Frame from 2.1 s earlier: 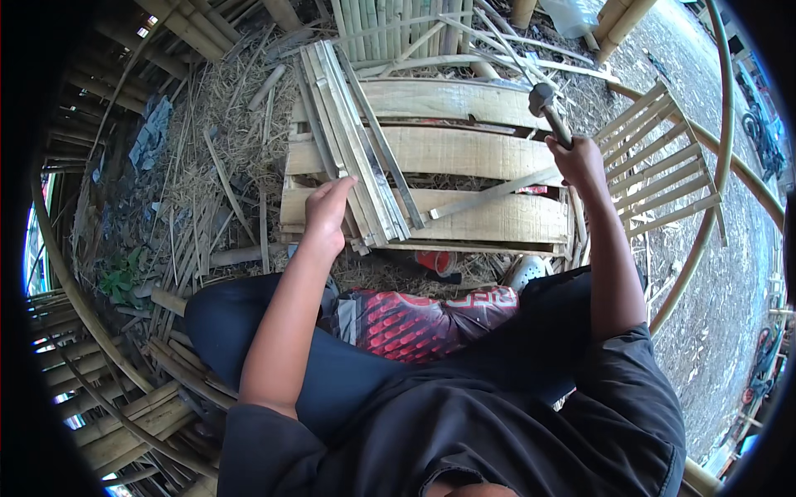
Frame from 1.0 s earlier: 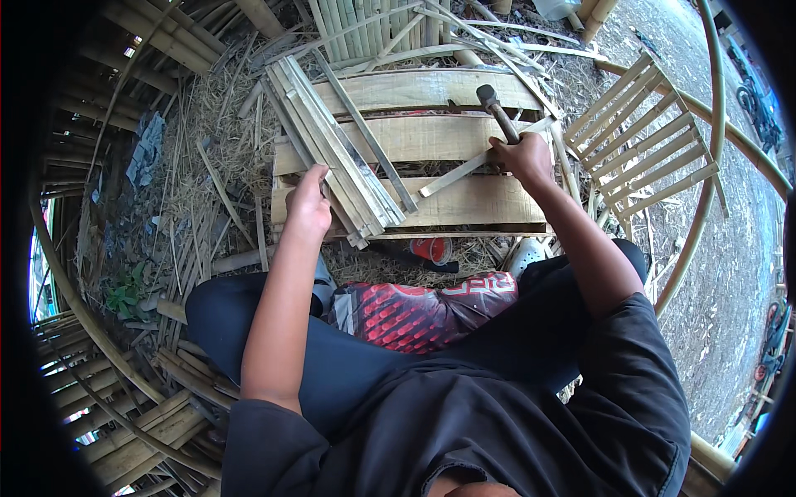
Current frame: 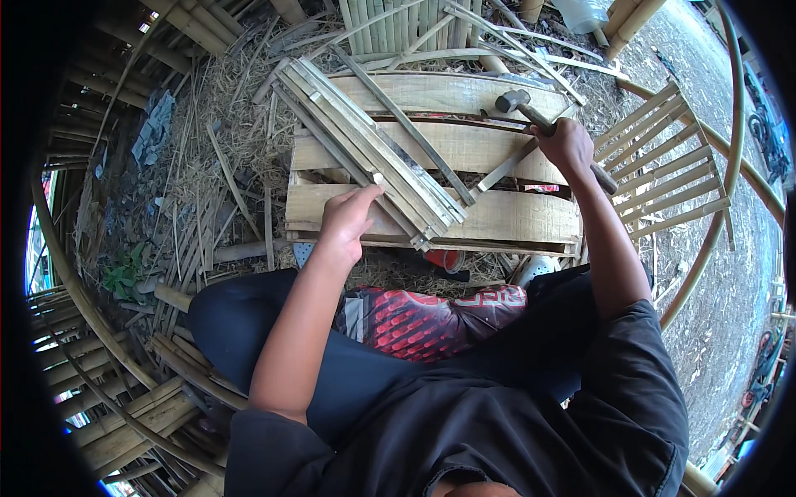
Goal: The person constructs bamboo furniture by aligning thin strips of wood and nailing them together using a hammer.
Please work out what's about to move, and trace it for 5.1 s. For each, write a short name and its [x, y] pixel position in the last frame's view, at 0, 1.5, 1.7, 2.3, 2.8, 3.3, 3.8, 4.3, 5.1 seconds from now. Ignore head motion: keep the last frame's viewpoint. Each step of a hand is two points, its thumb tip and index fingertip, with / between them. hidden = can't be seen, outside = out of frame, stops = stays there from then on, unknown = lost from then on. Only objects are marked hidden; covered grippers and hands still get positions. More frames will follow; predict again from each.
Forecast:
hammer with wooden handle: [537, 119] [432, 145] [435, 138] [440, 135] [445, 131] [438, 128] [436, 130] [448, 122] [441, 139]
thin bamboo strip: [405, 124] [389, 115] [390, 114] [393, 122] [393, 118] [378, 112] [382, 119] [380, 122] [387, 127]
left hand: [380, 189]/[380, 187] [420, 243]/[416, 243] [420, 242]/[416, 243] unknown
right hand: [535, 131]/[554, 138] [437, 169]/[445, 161] [440, 167]/[443, 158] [440, 166]/[437, 157] [439, 164]/[440, 157] [432, 158]/[432, 151] [429, 157]/[431, 152] [443, 145]/[456, 150] [444, 182]/[457, 166]

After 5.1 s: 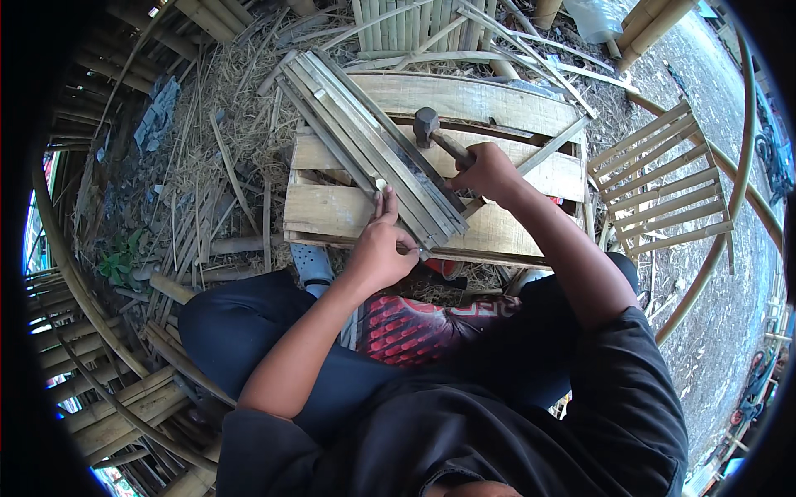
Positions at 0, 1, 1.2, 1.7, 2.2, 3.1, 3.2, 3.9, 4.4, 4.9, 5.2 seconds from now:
hammer with wooden handle: [448, 144] [445, 151] [446, 149] [463, 143] [525, 148] [514, 156] [510, 162] [497, 212] stops
right hand: [448, 189]/[462, 173] [457, 196]/[468, 178] [450, 190]/[469, 179] [460, 172]/[479, 178] [513, 172]/[528, 185] [510, 181]/[524, 199] [513, 188]/[526, 204] [498, 227]/[523, 243] [499, 232]/[525, 246] [499, 230]/[523, 243] [495, 232]/[517, 245]

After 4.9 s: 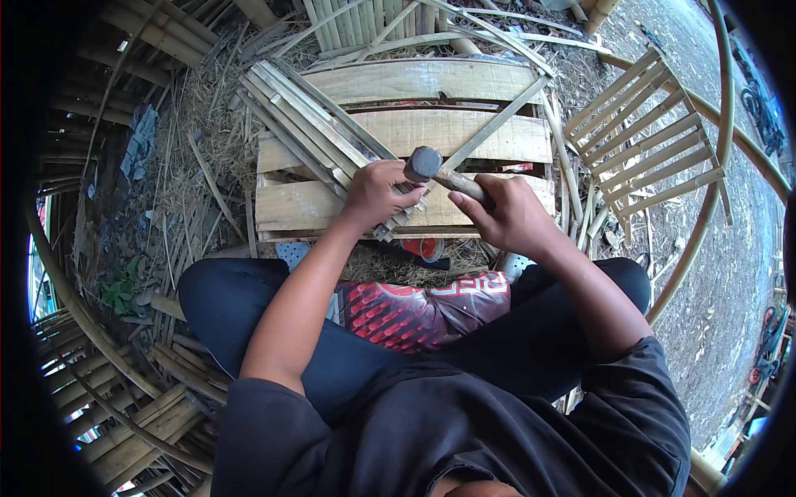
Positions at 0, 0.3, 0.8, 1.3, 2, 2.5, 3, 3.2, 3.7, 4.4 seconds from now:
hammer with wooden handle: [450, 179] [445, 180] [450, 183] [466, 152] [496, 140] [494, 124] [476, 119] [469, 110] [459, 102] [457, 94]
partly built bamboo slat panel: [327, 138] [327, 137] [329, 137] [332, 139] [332, 142] [332, 141] [332, 144] [331, 146] [329, 156] [322, 157]
thin bamboo strip: [350, 123] [348, 123] [350, 121] [350, 122] [346, 124] [347, 124] [347, 127] [344, 128] [342, 133] [332, 131]
left hand: [423, 192]/[416, 183] [421, 192]/[415, 184] [422, 193]/[416, 187] [418, 191]/[416, 186] [377, 171]/[390, 154] [381, 173]/[392, 155] [388, 168]/[395, 150] [388, 166]/[394, 149] [388, 162]/[394, 145] [382, 157]/[388, 139]
right hand: [455, 200]/[486, 211] [451, 203]/[479, 214] [458, 203]/[486, 213] [469, 172]/[493, 193] [470, 157]/[491, 175] [469, 146]/[488, 160] [458, 144]/[477, 155] [454, 145]/[474, 147] [447, 140]/[467, 134] [440, 116]/[461, 125]

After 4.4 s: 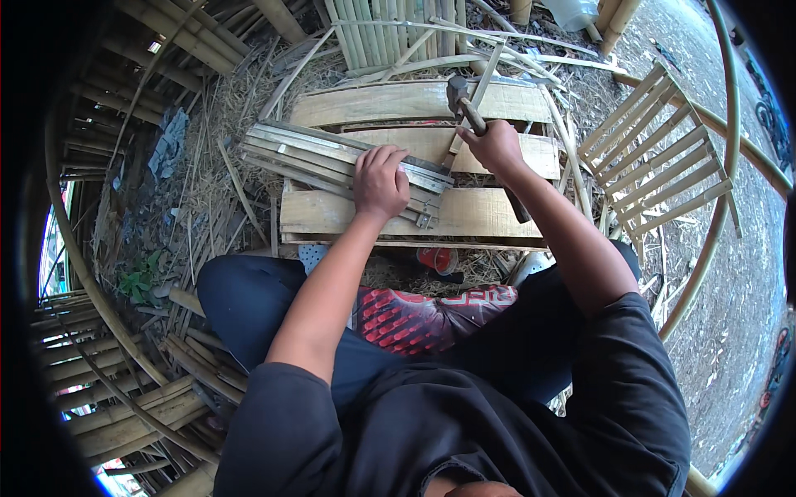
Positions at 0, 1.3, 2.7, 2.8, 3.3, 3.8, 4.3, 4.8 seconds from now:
hammer with wooden handle: [470, 113] [485, 149] [460, 148] [460, 161] [474, 141] [470, 171] [490, 159] [481, 156]
left hand: [400, 170]/[405, 154] [408, 170]/[418, 158] [410, 173]/[420, 160] [410, 173]/[420, 160] [406, 172]/[419, 160] [409, 171]/[421, 160] [423, 168]/[429, 156] [449, 179]/[446, 170]
right hand: [454, 134]/[475, 142] [489, 164]/[510, 191] [468, 165]/[495, 190] [467, 169]/[495, 195] [472, 162]/[491, 186] [472, 177]/[490, 205] [492, 165]/[499, 198] [487, 163]/[496, 198]

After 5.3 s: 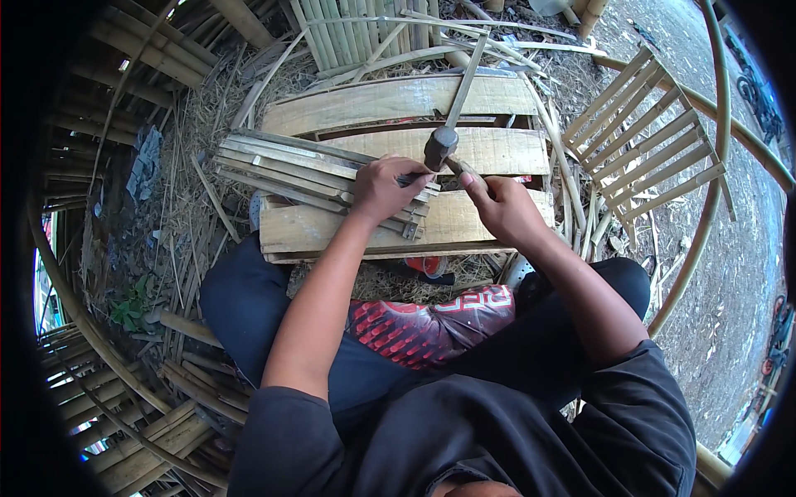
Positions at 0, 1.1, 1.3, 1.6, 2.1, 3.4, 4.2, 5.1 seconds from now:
hammer with wooden handle: [454, 164] [467, 158] [453, 177] [460, 165] [454, 171] [458, 155] [492, 172] [463, 155]
left hand: [426, 177]/[424, 173] [393, 167]/[403, 166] [394, 167]/[402, 169] [394, 167]/[403, 167] [392, 166]/[400, 169] [394, 167]/[400, 170] [393, 166]/[399, 171] [394, 166]/[403, 147]
right hand: [462, 177]/[486, 209] [467, 181]/[483, 206] [459, 192]/[481, 214] [461, 187]/[479, 211] [465, 175]/[477, 210] [465, 180]/[484, 208] [480, 193]/[484, 213] [469, 179]/[486, 201]

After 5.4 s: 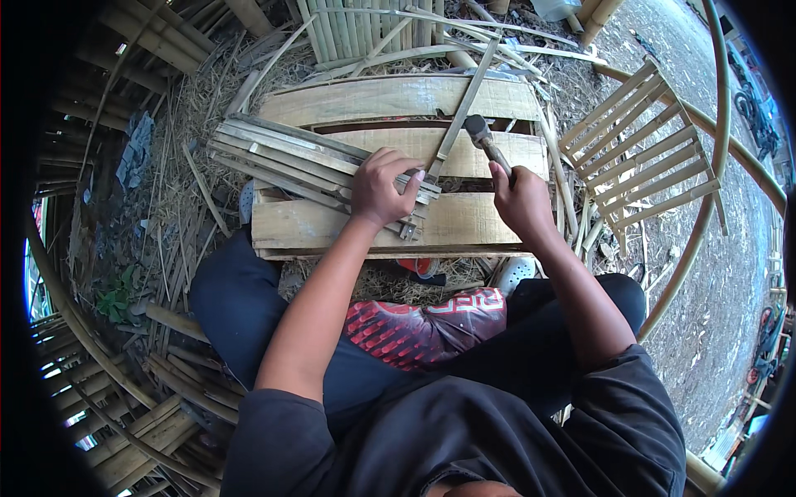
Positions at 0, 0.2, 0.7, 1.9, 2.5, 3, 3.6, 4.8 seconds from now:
hammer with wooden handle: [490, 148] [487, 154] [487, 155] [480, 158] [478, 159] [457, 164] [431, 167] [439, 167]
left hand: [416, 173]/[419, 166] [429, 177]/[427, 167] [429, 176]/[430, 171] [430, 179]/[431, 175] [415, 175]/[423, 169] [397, 168]/[406, 169] [397, 168]/[398, 171] [387, 163]/[374, 121]
right hand: [493, 166]/[508, 191] [491, 173]/[508, 198] [488, 173]/[504, 197] [482, 179]/[500, 196] [479, 179]/[498, 193] [461, 184]/[485, 205] [441, 187]/[476, 208] [442, 178]/[477, 196]

